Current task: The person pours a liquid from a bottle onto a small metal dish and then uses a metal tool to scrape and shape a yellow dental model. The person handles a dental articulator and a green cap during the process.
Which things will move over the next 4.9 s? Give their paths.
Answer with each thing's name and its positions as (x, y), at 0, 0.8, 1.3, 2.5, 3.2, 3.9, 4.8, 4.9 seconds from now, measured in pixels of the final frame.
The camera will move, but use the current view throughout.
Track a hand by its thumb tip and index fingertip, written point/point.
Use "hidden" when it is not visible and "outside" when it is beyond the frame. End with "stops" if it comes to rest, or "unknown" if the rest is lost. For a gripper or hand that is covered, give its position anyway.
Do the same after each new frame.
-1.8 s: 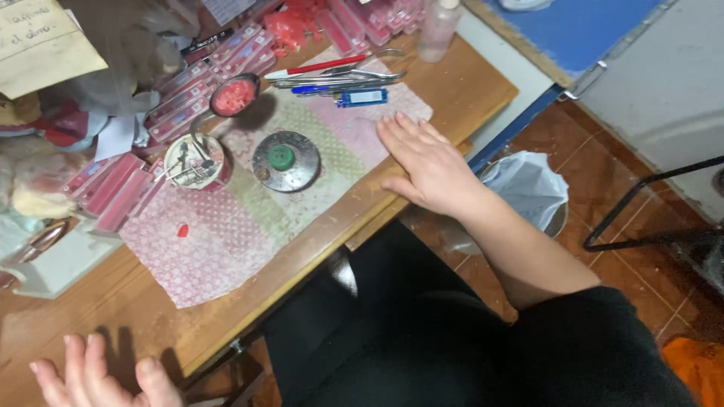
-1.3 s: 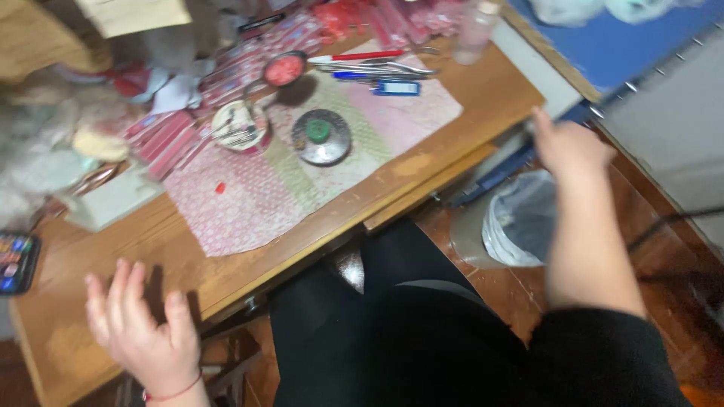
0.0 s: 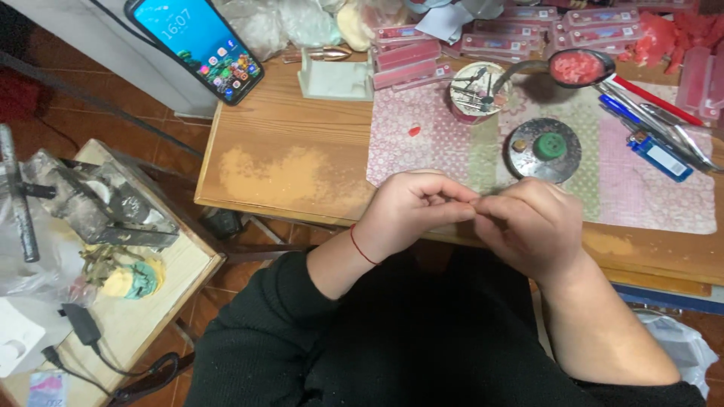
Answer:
green cap: (550, 146) (550, 146) (552, 149) (635, 172) stops
blue lighter: (662, 158) (662, 158) (662, 158) (704, 158) (597, 160) (722, 199) stops
translucent plastic bottle with white cap: outside outside outside outside outside outside (627, 183) (624, 186)
left hand: (469, 211)/(474, 199) (417, 105)/(427, 96) (502, 133)/(539, 29) (507, 144)/(547, 22) (508, 138)/(550, 18) (505, 137)/(548, 15) stops
right hand: (475, 211)/(485, 205) (525, 186)/(591, 134) (546, 162)/(577, 128) (695, 183)/(714, 159) (584, 164)/(596, 146) outside (589, 198)/(634, 174) (585, 200)/(630, 172)

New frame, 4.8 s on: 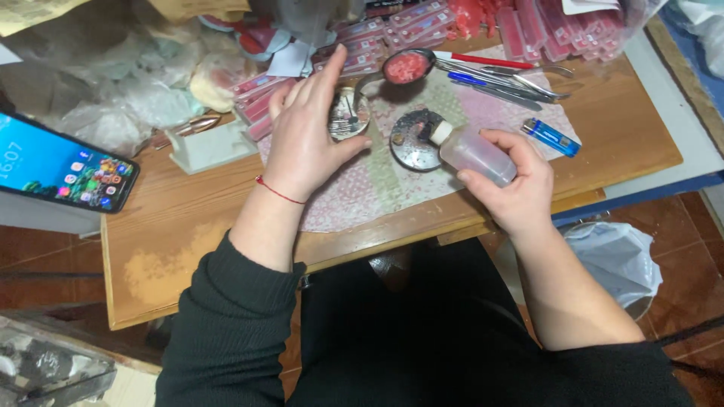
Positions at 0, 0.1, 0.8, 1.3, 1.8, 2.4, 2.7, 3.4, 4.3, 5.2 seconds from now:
left hand: (369, 149)/(339, 47) (369, 149)/(339, 48) (366, 150)/(339, 52) (366, 151)/(340, 52) (366, 151)/(342, 52) (367, 152)/(342, 53) (368, 154)/(342, 55) (368, 152)/(343, 54) (369, 153)/(342, 54) (369, 142)/(350, 70)

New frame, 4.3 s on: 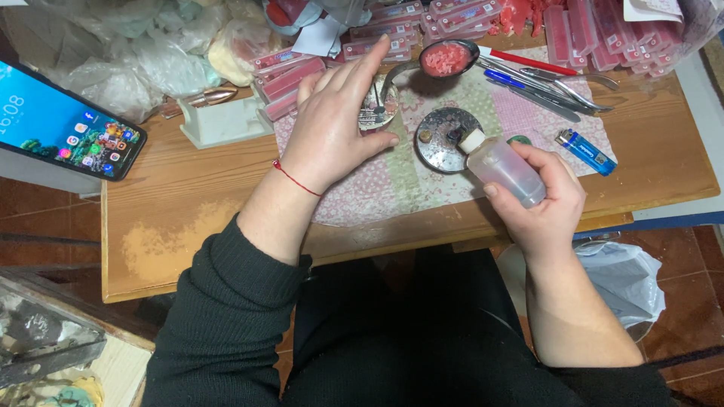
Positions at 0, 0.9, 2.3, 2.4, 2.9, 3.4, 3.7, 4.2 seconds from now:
left hand: (394, 148)/(383, 38) (397, 136)/(389, 56) stops

